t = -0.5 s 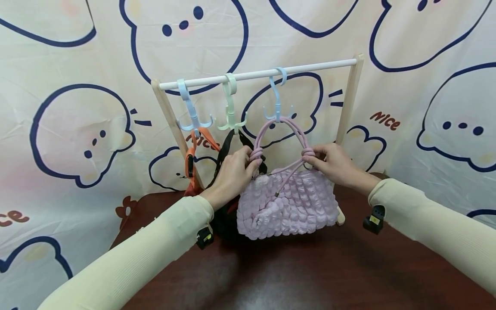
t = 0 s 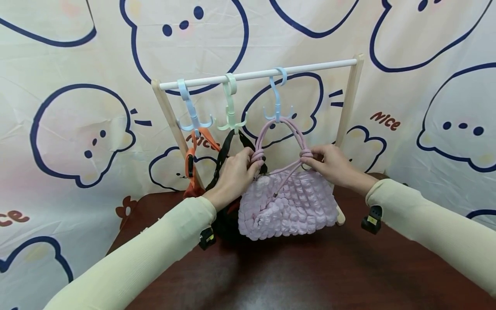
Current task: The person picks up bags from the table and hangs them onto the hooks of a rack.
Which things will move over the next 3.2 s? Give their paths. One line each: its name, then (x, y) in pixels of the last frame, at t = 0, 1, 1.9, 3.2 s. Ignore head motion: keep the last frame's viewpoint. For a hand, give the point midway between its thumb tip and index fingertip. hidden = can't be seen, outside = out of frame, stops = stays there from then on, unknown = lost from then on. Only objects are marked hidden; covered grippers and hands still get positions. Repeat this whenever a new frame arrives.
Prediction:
lilac quilted handbag: (287, 199) (286, 194) (284, 189) (282, 187)
right hand: (298, 162) (293, 160) (290, 157) (289, 152)

